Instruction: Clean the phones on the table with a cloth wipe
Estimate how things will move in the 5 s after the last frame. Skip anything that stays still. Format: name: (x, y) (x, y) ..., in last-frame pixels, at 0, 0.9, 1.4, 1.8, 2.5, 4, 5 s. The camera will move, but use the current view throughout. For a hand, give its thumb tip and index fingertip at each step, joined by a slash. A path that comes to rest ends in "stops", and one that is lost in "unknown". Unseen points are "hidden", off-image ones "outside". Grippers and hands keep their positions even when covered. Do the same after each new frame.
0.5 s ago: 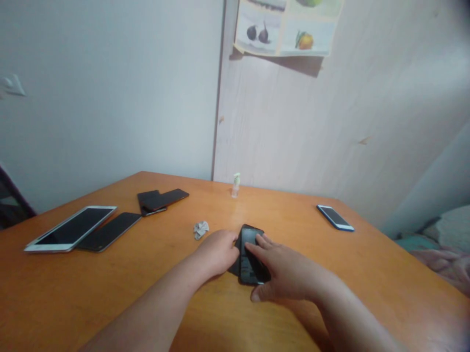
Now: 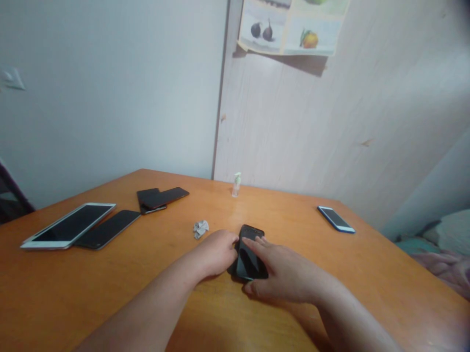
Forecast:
black smartphone: (251, 253) (248, 252) (248, 253) (249, 253) (249, 250) (245, 249) (242, 242)
left hand: (237, 253)/(239, 257) (235, 255)/(243, 259) (237, 266)/(237, 264) (236, 265)/(238, 261) (243, 261)/(249, 244) (243, 219)/(247, 216) (235, 209)/(236, 210)
right hand: (252, 291)/(242, 249) (254, 262)/(253, 232) (253, 263)/(253, 236) (253, 260)/(253, 235) (263, 223)/(270, 225) (261, 217)/(258, 222) (252, 229)/(249, 241)

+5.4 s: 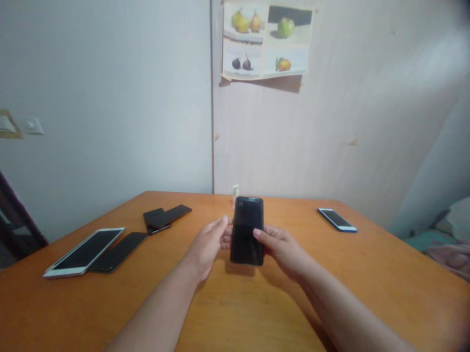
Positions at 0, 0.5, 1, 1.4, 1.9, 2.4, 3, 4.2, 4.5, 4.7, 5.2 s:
black smartphone: (248, 231) (252, 227) (251, 220) (248, 213) (246, 213) (239, 218) (235, 218) (249, 224) (258, 219) (290, 213) (341, 210)
left hand: (230, 217)/(240, 226) (250, 244)/(251, 245) (246, 240)/(248, 236) (243, 235)/(244, 232) (243, 234)/(245, 232) unknown
right hand: (257, 231)/(251, 242) (261, 225)/(256, 236) (259, 228)/(252, 239) (249, 240)/(252, 245) (253, 232)/(251, 238) (236, 255)/(234, 236) (235, 262)/(230, 234) (241, 250)/(248, 227) (256, 239)/(267, 215) (286, 230)/(297, 209) (335, 222)/(353, 211)

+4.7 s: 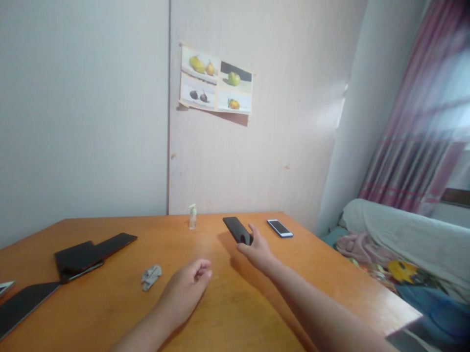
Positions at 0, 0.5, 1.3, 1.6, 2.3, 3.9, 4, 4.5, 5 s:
black smartphone: (238, 231) (278, 224) (278, 223) (278, 223) (279, 225) stops
left hand: (214, 273)/(213, 270) (210, 275)/(210, 282) (211, 275)/(211, 281) (211, 276)/(211, 282) (212, 277)/(211, 282) (210, 277)/(211, 283) (209, 277)/(211, 282) (200, 266)/(190, 279) (169, 237)/(168, 251)
right hand: (240, 246)/(250, 225) (280, 232)/(291, 221) (278, 230)/(288, 220) (278, 232)/(288, 220) (286, 224)/(288, 223) unknown

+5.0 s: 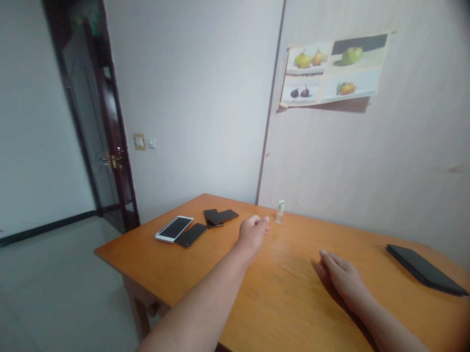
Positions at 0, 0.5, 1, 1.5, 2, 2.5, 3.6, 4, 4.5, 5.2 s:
black smartphone: (224, 216) (224, 216) (226, 215) (226, 214) (278, 218) (308, 243) (306, 263) (308, 269) (309, 270) (310, 274)
translucent brown phone case: hidden hidden hidden hidden (279, 220) (318, 246) (306, 264) (307, 269) (308, 270) (311, 273)
left hand: (266, 218)/(264, 229) (232, 220)/(228, 215) (227, 221)/(219, 214) (229, 221)/(220, 213) (277, 220)/(271, 226) (314, 258)/(294, 242) (298, 232)/(302, 236) (299, 233)/(305, 244) (297, 232)/(298, 249) (300, 233)/(303, 247)
right hand: (321, 252)/(327, 270) (318, 251)/(325, 271) (316, 252)/(324, 270) (315, 252)/(322, 270) (313, 252)/(319, 267) (323, 242)/(309, 247) (329, 243)/(315, 250) (328, 245)/(316, 256) (329, 243)/(309, 245) (331, 242)/(312, 250)

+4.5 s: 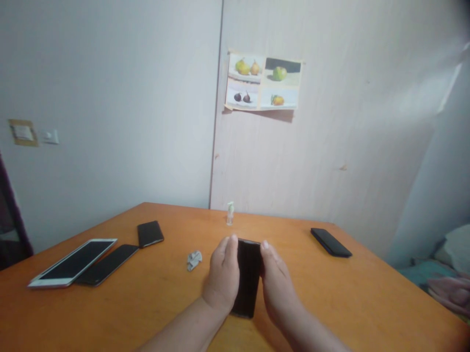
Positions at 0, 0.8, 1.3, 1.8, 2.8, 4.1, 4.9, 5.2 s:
black smartphone: (247, 278) (249, 282) (245, 282) (242, 280) (239, 282) (265, 257) (261, 268) (261, 268)
translucent brown phone case: (247, 278) (248, 281) (244, 281) (240, 279) (237, 281) (239, 253) (209, 247) (208, 245)
left hand: (236, 239)/(239, 256) (240, 239)/(244, 252) (237, 236)/(241, 246) (235, 235)/(243, 245) unknown
right hand: (264, 245)/(249, 249) (267, 242)/(253, 253) (261, 242)/(263, 243) (259, 249)/(255, 242) (259, 252)/(254, 245) (286, 237)/(288, 247) (279, 242)/(284, 254) (279, 243)/(283, 253)

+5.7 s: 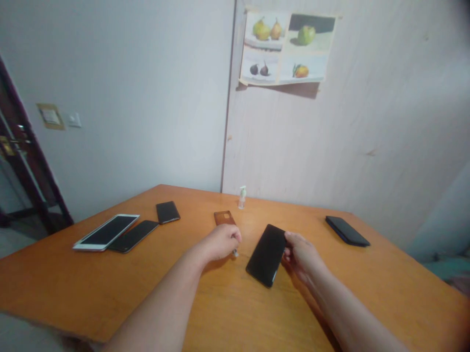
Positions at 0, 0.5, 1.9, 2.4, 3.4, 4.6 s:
black smartphone: (267, 254) (261, 259) (253, 268) (251, 271) (251, 271) (256, 259)
crumpled gray cloth wipe: (235, 253) (233, 251) (253, 251) (260, 257) (262, 254) (272, 258)
left hand: (234, 245)/(240, 246) (232, 244)/(236, 244) (251, 247)/(255, 241) (258, 253)/(261, 245) (263, 250)/(260, 246) (257, 251)/(254, 240)
right hand: (284, 233)/(287, 239) (276, 239)/(276, 241) (270, 246)/(271, 250) (270, 245)/(270, 249) (263, 242)/(261, 245) (270, 246)/(269, 249)

